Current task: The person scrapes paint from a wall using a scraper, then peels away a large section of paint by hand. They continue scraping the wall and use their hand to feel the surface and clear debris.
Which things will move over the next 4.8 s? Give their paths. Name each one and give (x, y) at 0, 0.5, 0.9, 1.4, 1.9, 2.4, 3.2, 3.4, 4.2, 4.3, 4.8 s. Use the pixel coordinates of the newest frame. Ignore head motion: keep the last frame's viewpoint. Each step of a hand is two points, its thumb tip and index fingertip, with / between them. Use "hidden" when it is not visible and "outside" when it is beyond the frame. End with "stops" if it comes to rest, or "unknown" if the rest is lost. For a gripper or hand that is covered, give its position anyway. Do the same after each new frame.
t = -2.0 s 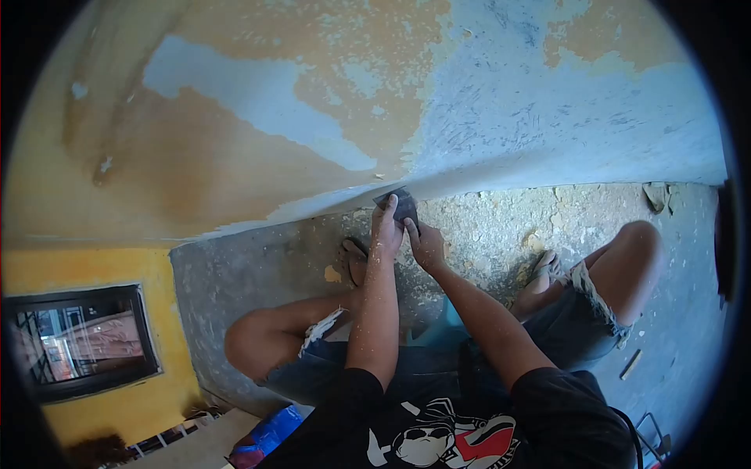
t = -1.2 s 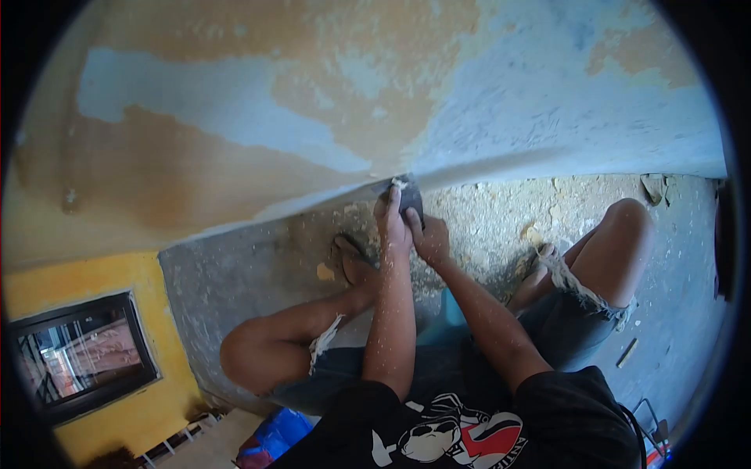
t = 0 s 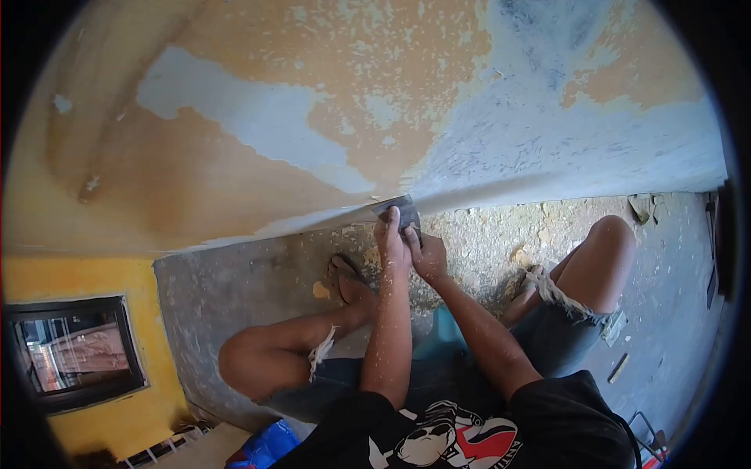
left hand: (389, 204)/(397, 202) (387, 211)/(390, 207) (384, 209)/(387, 206) (390, 216)/(394, 212) (388, 213)/(391, 209) (385, 211)/(388, 206) (385, 212)/(389, 207) (380, 212)/(386, 208) (382, 214)/(386, 208) (373, 210)/(381, 205) (382, 213)/(384, 208)
right hand: (408, 230)/(411, 238) (405, 234)/(409, 245) (401, 233)/(404, 244) (403, 238)/(405, 248) (407, 233)/(409, 238) (403, 235)/(406, 243) (401, 234)/(402, 237) (397, 232)/(399, 234) (399, 234)/(401, 233) (397, 223)/(400, 225) (399, 232)/(402, 235)

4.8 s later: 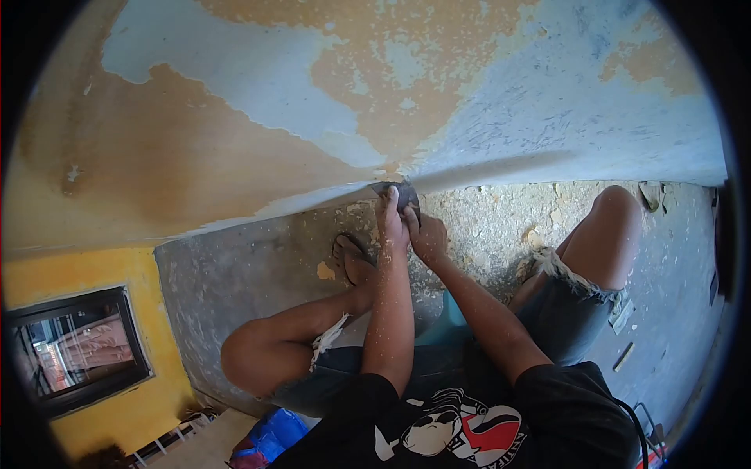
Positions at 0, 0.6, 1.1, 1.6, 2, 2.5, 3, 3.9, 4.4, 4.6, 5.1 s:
metal paint scraper: (404, 198) (400, 197) (402, 196) (397, 199) (394, 197) (397, 202) (386, 184) (391, 194) stops
left hand: (391, 188)/(393, 183) (387, 188)/(391, 182) (387, 186)/(391, 181) (383, 195)/(388, 192) (380, 189)/(383, 185) (382, 192)/(387, 189) (373, 176)/(375, 174) (382, 189)/(382, 184) (384, 187)/(383, 179) (382, 186)/(384, 182) (379, 182)/(383, 179)
right hand: (408, 209)/(411, 212) (409, 217)/(412, 220) (409, 216)/(411, 217) (403, 219)/(404, 224) (398, 213)/(398, 218) (401, 222)/(406, 233) (390, 203)/(392, 215) (393, 216)/(396, 234) (395, 213)/(402, 238) (394, 212)/(398, 236) (395, 210)/(399, 228)

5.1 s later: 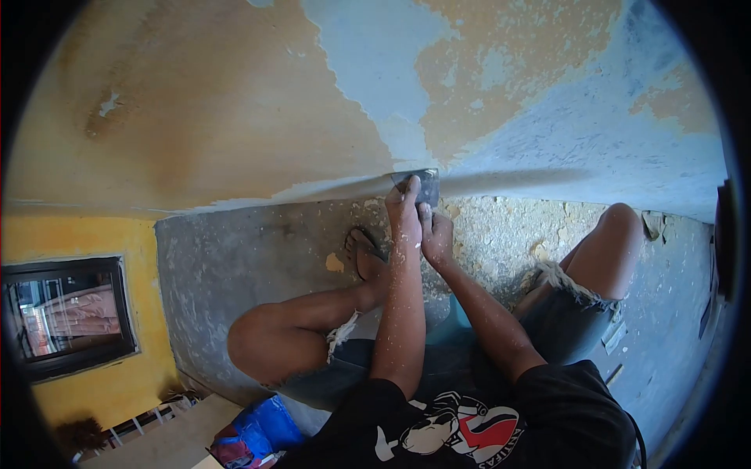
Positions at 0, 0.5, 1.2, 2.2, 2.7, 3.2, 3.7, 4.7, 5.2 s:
metal paint scraper: (422, 189) (422, 208) (428, 183) (434, 194) (431, 196) (434, 190) (435, 193) (426, 276) (459, 218)
left hand: (413, 178)/(416, 175) (407, 194)/(411, 193) (415, 173)/(422, 174) (424, 182)/(429, 182) (421, 182)/(424, 180) (425, 177)/(430, 179) (426, 181)/(431, 184) (424, 233)/(435, 230) (449, 196)/(463, 197)
right hand: (422, 207)/(421, 226) (423, 223)/(425, 238) (427, 199)/(429, 222) (433, 209)/(433, 224) (428, 211)/(432, 228) (429, 206)/(430, 224) (431, 210)/(435, 234) (438, 310)/(419, 276) (452, 264)/(461, 261)

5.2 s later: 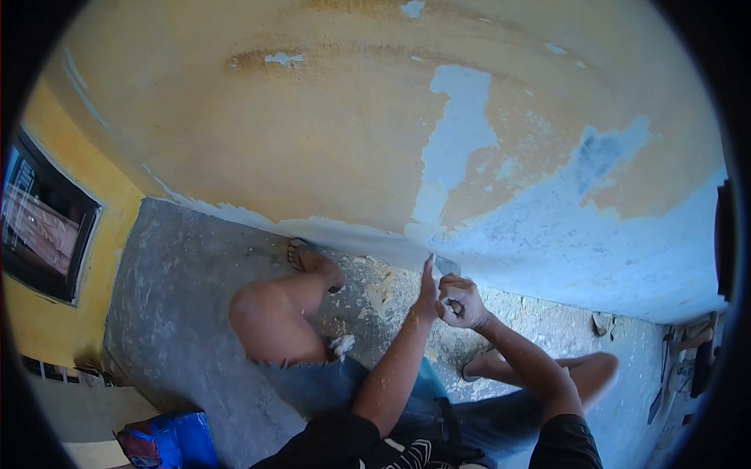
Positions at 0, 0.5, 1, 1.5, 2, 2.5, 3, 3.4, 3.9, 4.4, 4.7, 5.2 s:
metal paint scraper: (447, 274) (441, 252) (449, 253) (447, 252) (442, 248) (442, 250) (439, 250) (425, 251) (431, 246) (430, 248) (416, 248) (421, 246)
left hand: (440, 260)/(450, 263) (453, 260)/(454, 269) (452, 267)/(449, 277) (453, 274)/(448, 273) (457, 270)/(446, 275) (448, 265)/(442, 268) (445, 262)/(439, 269) (441, 267)/(431, 274) (443, 262)/(431, 265) stops
right hand: (439, 302)/(446, 301) (445, 275)/(455, 283) (446, 285)/(459, 294) (444, 290)/(459, 297) (445, 286)/(460, 294) (439, 288)/(456, 296) (434, 286)/(446, 294) (423, 283)/(436, 291) (424, 280)/(435, 289) (426, 283)/(441, 293) (418, 278)/(429, 287) (420, 277)/(432, 286)

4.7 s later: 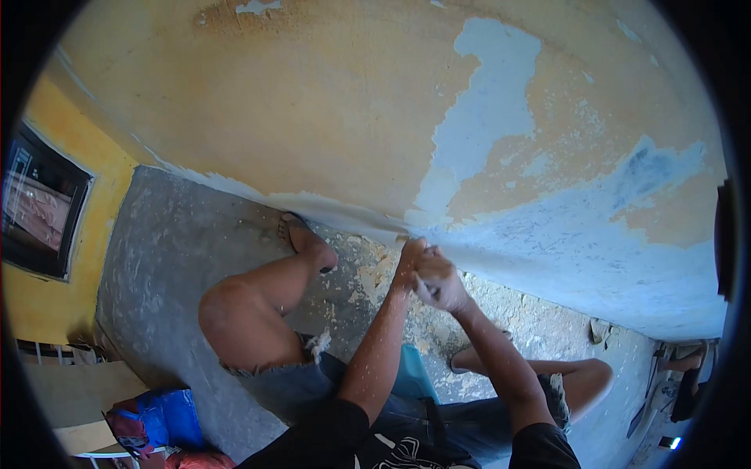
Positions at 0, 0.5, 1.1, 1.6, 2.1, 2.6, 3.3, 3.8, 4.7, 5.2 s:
metal paint scraper: (417, 238) (422, 236) (415, 234) (429, 230) (440, 229) (431, 231) (445, 232) (448, 231) (452, 235) (445, 235)
left hand: (440, 256)/(426, 261) (440, 253)/(430, 257) (431, 248)/(422, 253) (440, 249)/(432, 249) (452, 246)/(442, 251) (441, 238)/(435, 249) (455, 250)/(445, 254) (453, 247)/(446, 255) (464, 255)/(454, 258) (451, 242)/(444, 254)
right hand: (415, 276)/(427, 286) (417, 276)/(431, 287) (412, 275)/(426, 287) (425, 284)/(444, 296) (435, 278)/(454, 293) (435, 270)/(450, 285) (441, 280)/(461, 292) (448, 279)/(468, 292) (449, 289)/(464, 299) (446, 279)/(462, 291)

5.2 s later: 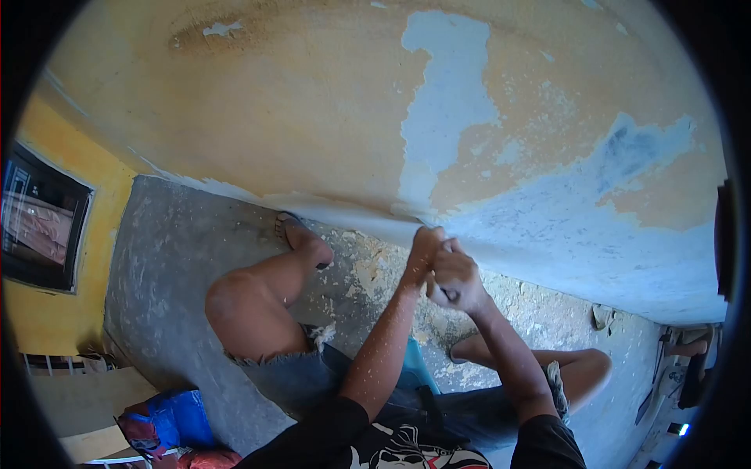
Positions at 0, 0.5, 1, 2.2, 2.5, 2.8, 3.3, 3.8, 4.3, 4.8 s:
metal paint scraper: (431, 226) (427, 229) (431, 227) (416, 231) (431, 229) (430, 234) (443, 226) (450, 230) (452, 229) (438, 240)
left hand: (439, 233)/(433, 245) (443, 251)/(434, 253) (441, 244)/(431, 248) (433, 251)/(426, 252) (444, 250)/(435, 250) (444, 254)/(436, 257) (460, 251)/(451, 251) (460, 247)/(449, 249) (466, 253)/(454, 253) (451, 261)/(445, 262)
right hand: (429, 271)/(446, 282) (427, 278)/(447, 290) (428, 278)/(447, 291) (419, 268)/(434, 279) (422, 277)/(440, 286) (421, 283)/(438, 294) (438, 280)/(453, 291) (456, 272)/(473, 284) (453, 282)/(469, 291) (433, 289)/(442, 289)

